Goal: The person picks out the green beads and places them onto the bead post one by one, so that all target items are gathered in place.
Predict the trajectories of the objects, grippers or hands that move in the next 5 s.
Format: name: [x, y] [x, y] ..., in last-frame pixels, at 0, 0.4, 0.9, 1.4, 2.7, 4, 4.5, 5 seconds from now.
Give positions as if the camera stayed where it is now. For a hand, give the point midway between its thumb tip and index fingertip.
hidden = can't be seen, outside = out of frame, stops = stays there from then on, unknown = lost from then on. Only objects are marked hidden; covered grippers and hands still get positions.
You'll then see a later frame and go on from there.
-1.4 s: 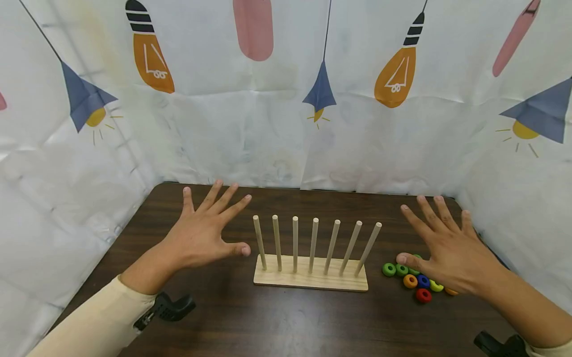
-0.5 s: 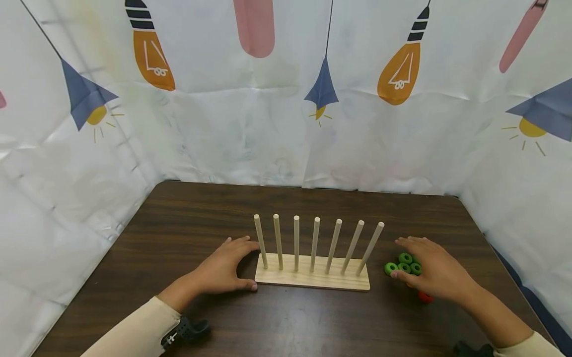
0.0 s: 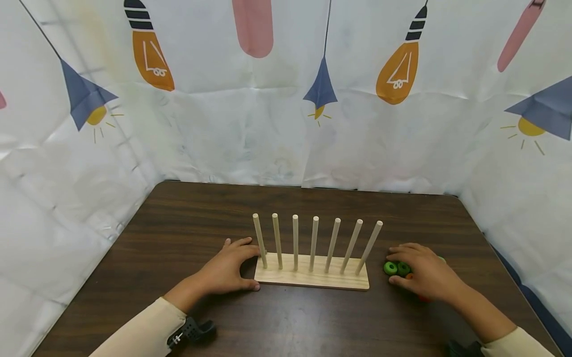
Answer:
green bead: [390, 268] [390, 266] [398, 251] [403, 236] [395, 215] [366, 216] [357, 216] [348, 215]
right hand: [382, 273] [382, 270] [389, 257] [395, 242] [387, 222] [358, 223] [349, 224] [340, 223]

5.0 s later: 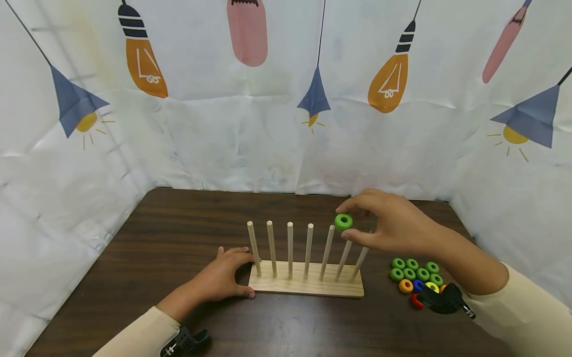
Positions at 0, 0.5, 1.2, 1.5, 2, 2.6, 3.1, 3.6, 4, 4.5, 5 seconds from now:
green bead: [343, 221] [334, 220] [322, 220] [316, 220] [309, 220] [299, 220] [289, 219] [280, 219] [272, 218] [262, 218] [253, 218]
right hand: [335, 229] [324, 226] [311, 226] [306, 226] [299, 226] [288, 227] [278, 227] [269, 227] [261, 225] [250, 226] [241, 226]

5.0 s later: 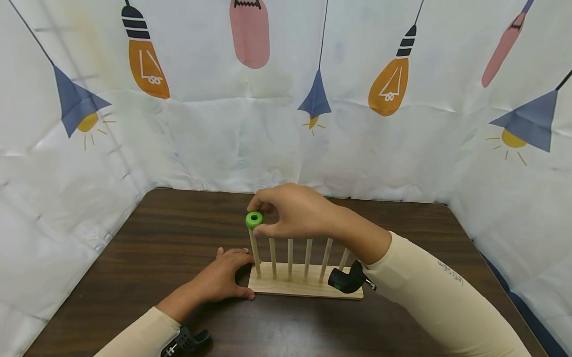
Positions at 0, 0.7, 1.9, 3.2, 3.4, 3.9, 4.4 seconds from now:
green bead: [254, 219] [253, 243] [259, 274] stops
right hand: [242, 227] [241, 228] [351, 213] [393, 271] [390, 275] [388, 281] [386, 281]

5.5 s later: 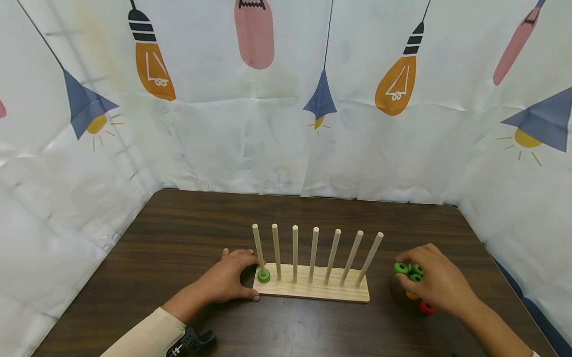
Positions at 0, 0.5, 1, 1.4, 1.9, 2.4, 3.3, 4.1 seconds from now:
green bead: [401, 269] [405, 253] [405, 245] [405, 237] [399, 232] [390, 230] [373, 230] [358, 229]
right hand: [392, 274] [395, 259] [397, 251] [396, 243] [391, 239] [381, 237] [363, 236] [350, 234]

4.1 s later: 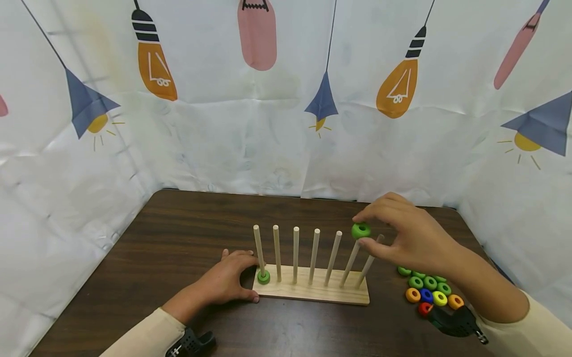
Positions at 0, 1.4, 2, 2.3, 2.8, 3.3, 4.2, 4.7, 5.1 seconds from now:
green bead: [360, 231] [337, 229] [327, 228] [323, 227] [315, 226] [305, 224] [291, 224] [281, 224] [274, 223]
right hand: [352, 236] [329, 234] [319, 233] [313, 233] [305, 231] [294, 229] [281, 228] [270, 228] [263, 227]

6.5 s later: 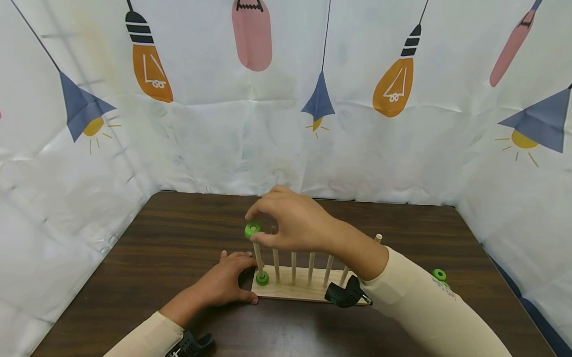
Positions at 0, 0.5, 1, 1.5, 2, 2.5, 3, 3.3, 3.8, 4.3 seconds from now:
green bead: [252, 230] [261, 273] stops
green bead: [402, 269] [402, 269] [402, 269] [402, 269] [402, 269] [402, 269] [402, 269] [402, 268] [396, 260] [397, 248]
right hand: [240, 232] [274, 223] [325, 214] [373, 219] [393, 240] [396, 260] [395, 272] [394, 272] [389, 265] [390, 253]

